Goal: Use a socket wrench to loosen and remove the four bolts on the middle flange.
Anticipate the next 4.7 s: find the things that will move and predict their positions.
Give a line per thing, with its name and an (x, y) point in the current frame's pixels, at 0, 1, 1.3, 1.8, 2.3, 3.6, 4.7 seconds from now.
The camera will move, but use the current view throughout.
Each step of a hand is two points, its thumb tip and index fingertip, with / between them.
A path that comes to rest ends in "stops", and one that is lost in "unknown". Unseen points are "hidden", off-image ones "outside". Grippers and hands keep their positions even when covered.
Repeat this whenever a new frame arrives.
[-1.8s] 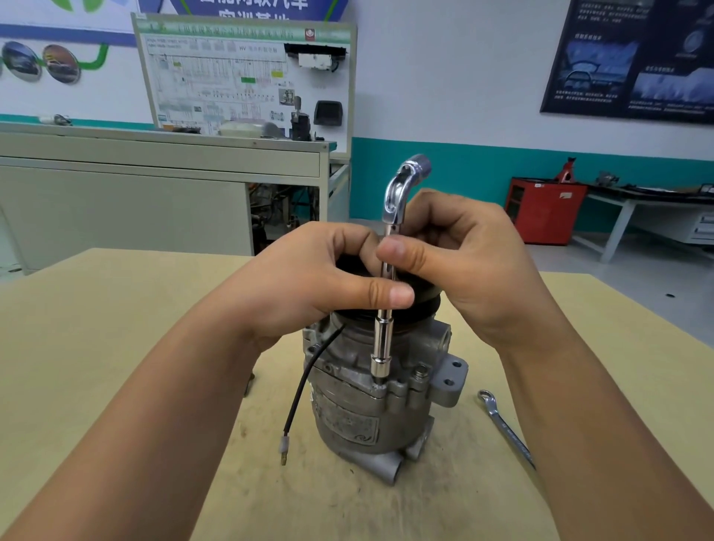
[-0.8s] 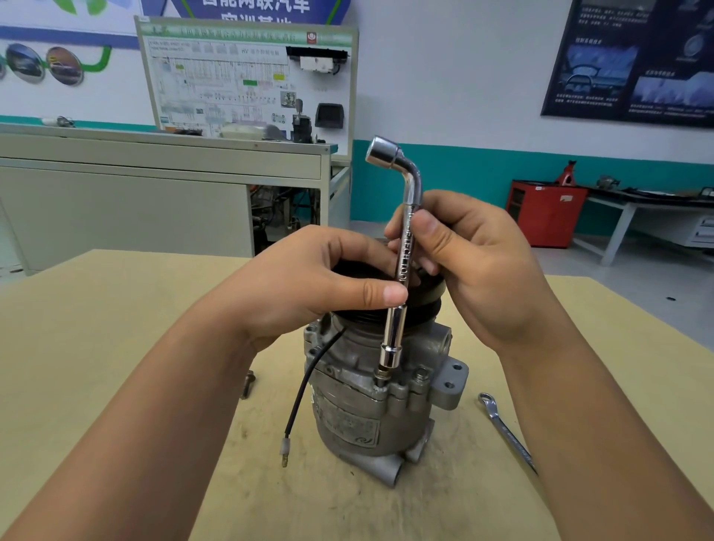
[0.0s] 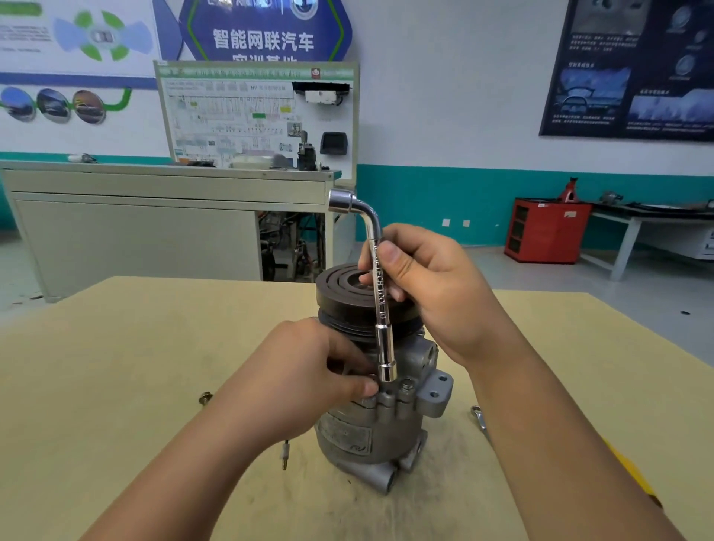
chrome L-shaped socket wrench: (379, 284) (387, 281) (390, 281) (417, 296) (413, 302) (410, 303) (407, 300)
left hand: (382, 380)/(384, 370) (240, 416)/(221, 416) (238, 410)/(224, 412) (280, 313)/(279, 327) (436, 312)/(427, 292) (413, 347)/(352, 273) (422, 287)/(420, 289)
right hand: (372, 247)/(353, 270) (381, 242)/(365, 263) (373, 248)/(370, 257) (403, 268)/(412, 252) (394, 273)/(407, 260) (398, 184)/(393, 243) (394, 223)/(357, 211)

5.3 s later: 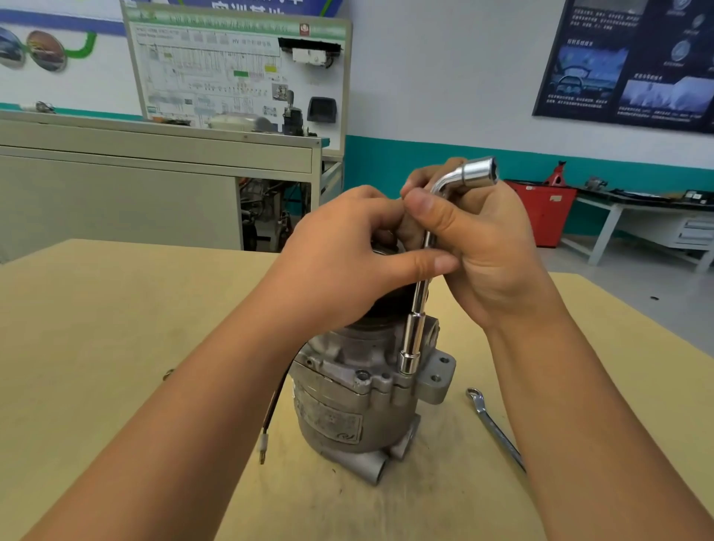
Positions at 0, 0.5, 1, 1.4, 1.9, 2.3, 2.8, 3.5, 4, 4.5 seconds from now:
left hand: (475, 265)/(429, 248) (451, 254)/(445, 258) (459, 260)/(438, 264) (471, 261)/(419, 268) (463, 256)/(444, 249) (464, 256)/(419, 269) (471, 257)/(416, 267) (446, 249)/(450, 240) (457, 255)/(426, 264) (461, 256)/(433, 254)
right hand: (405, 198)/(410, 193) (439, 185)/(408, 196) (422, 184)/(409, 204) (425, 200)/(421, 202) (439, 177)/(406, 206) (422, 204)/(418, 191) (441, 195)/(427, 189) (442, 181)/(422, 193) (450, 177)/(424, 193) (440, 187)/(428, 207)

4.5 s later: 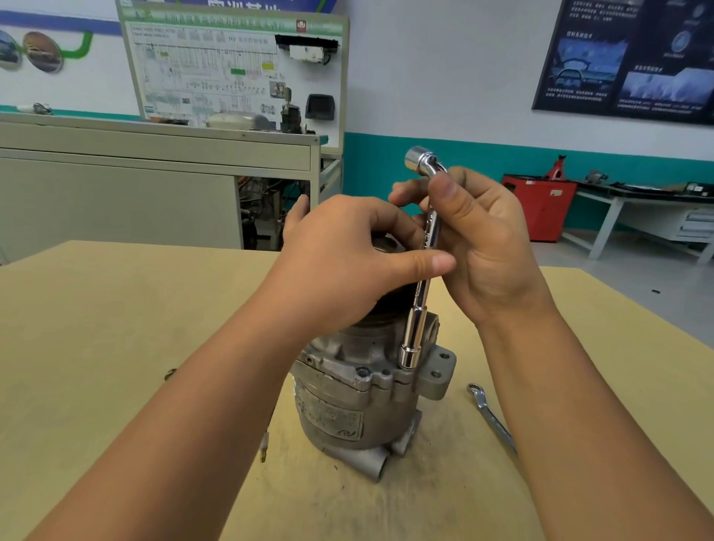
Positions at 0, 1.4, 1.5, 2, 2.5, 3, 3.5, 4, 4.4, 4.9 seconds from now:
left hand: (460, 251)/(433, 250) (452, 249)/(438, 252) (454, 249)/(425, 261) (458, 246)/(447, 247) (457, 246)/(429, 257) (453, 246)/(449, 243) (463, 252)/(418, 264) (447, 244)/(451, 245) (467, 251)/(412, 261) (446, 246)/(445, 241)
right hand: (439, 181)/(427, 202) (445, 176)/(403, 197) (442, 172)/(406, 202) (445, 189)/(420, 202) (432, 175)/(407, 193) (448, 188)/(418, 194) (440, 186)/(413, 195) (445, 176)/(404, 193) (441, 192)/(419, 188) (441, 177)/(404, 191)

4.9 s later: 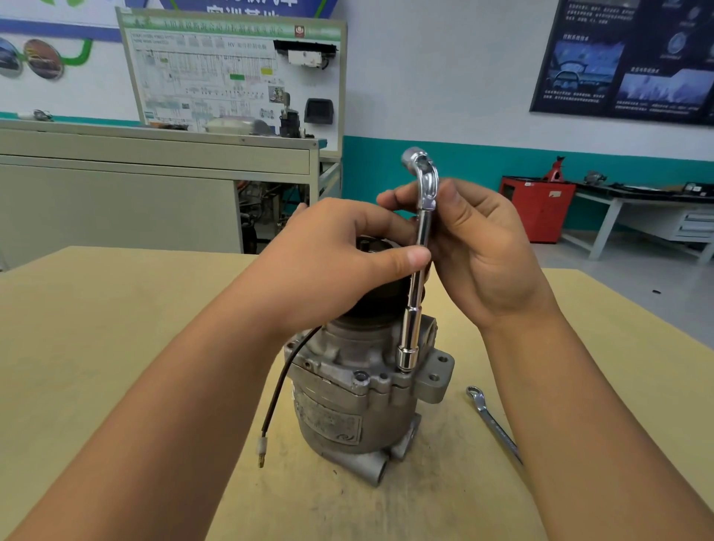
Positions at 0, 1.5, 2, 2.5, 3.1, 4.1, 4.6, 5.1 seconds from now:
left hand: (441, 250)/(441, 245) (441, 246)/(446, 237) (452, 251)/(418, 261) (444, 250)/(433, 255) (448, 250)/(438, 247) (451, 254)/(437, 254) (444, 250)/(452, 242) (454, 244)/(444, 242)
right hand: (436, 181)/(399, 195) (431, 186)/(398, 203) (437, 193)/(412, 196) (437, 183)/(397, 197) (435, 188)/(410, 196) (414, 182)/(395, 189) (435, 180)/(404, 194) (427, 188)/(400, 197)

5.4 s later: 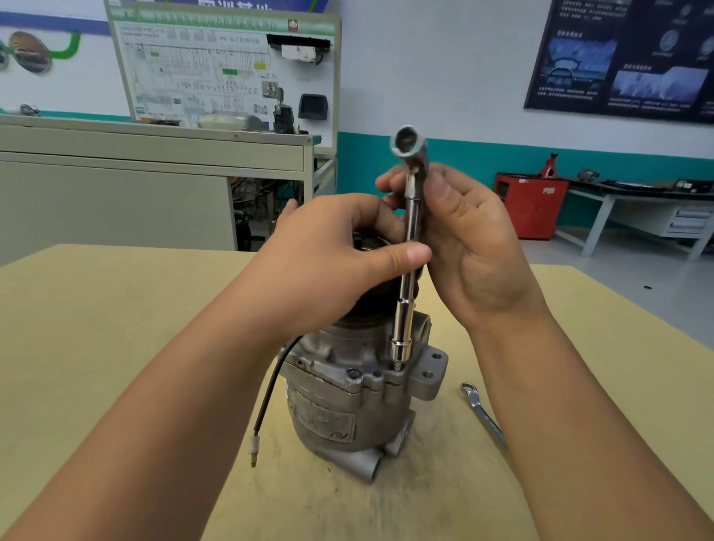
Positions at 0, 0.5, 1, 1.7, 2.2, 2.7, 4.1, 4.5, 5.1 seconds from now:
chrome L-shaped socket wrench: (411, 248) (409, 249) (407, 247) (412, 247) (410, 243) (410, 245) (413, 245) (422, 236) (448, 226)
left hand: (444, 245)/(412, 257) (439, 243)/(432, 244) (471, 256)/(405, 259) (444, 251)/(415, 262) (439, 243)/(438, 242) (456, 243)/(409, 260) (458, 253)/(408, 261) (464, 264)/(434, 260) (426, 342)/(433, 319)
right hand: (398, 176)/(390, 186) (418, 176)/(383, 194) (415, 193)/(395, 187) (414, 177)/(389, 186) (426, 174)/(386, 191) (421, 192)/(398, 191) (417, 196)/(396, 207) (433, 167)/(407, 199) (469, 153)/(436, 189)

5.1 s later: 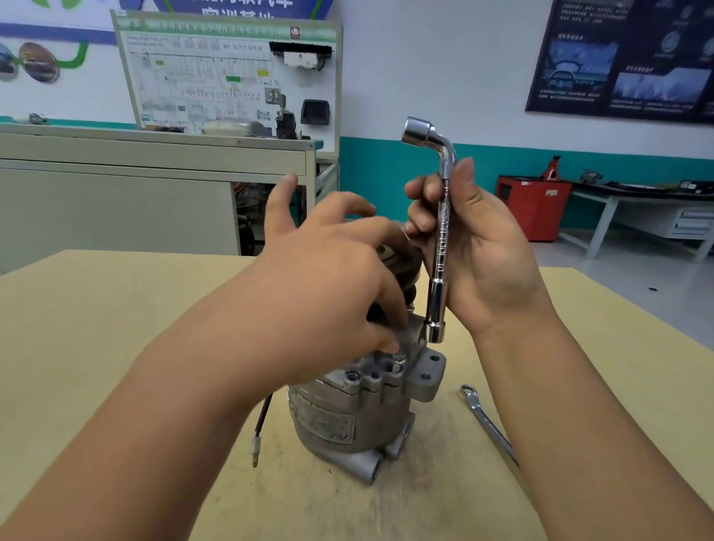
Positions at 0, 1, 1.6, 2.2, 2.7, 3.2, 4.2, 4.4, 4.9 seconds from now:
chrome L-shaped socket wrench: (442, 231) (429, 235) (427, 243) (425, 244) (426, 245) (424, 246) (425, 246) (427, 245) (482, 199)
dark flange bolt: hidden (184, 437) (184, 437) (175, 424) (160, 420) stops
silver flange bolt: (398, 361) (362, 335) (198, 437) (191, 424) (176, 424) stops
left hand: (422, 345)/(430, 322) (392, 313)/(374, 312) (203, 410)/(204, 405) (201, 398)/(205, 387) (186, 385)/(172, 378) (151, 388)/(117, 405) (208, 385)/(133, 406) (256, 317)/(200, 308) (411, 378)/(277, 234)
right hand: (462, 161)/(429, 196) (442, 165)/(414, 193) (429, 170)/(404, 199) (429, 173)/(405, 199) (427, 175)/(402, 202) (425, 175)/(401, 197) (425, 177)/(404, 200) (428, 175)/(404, 201) (494, 139)/(470, 148)

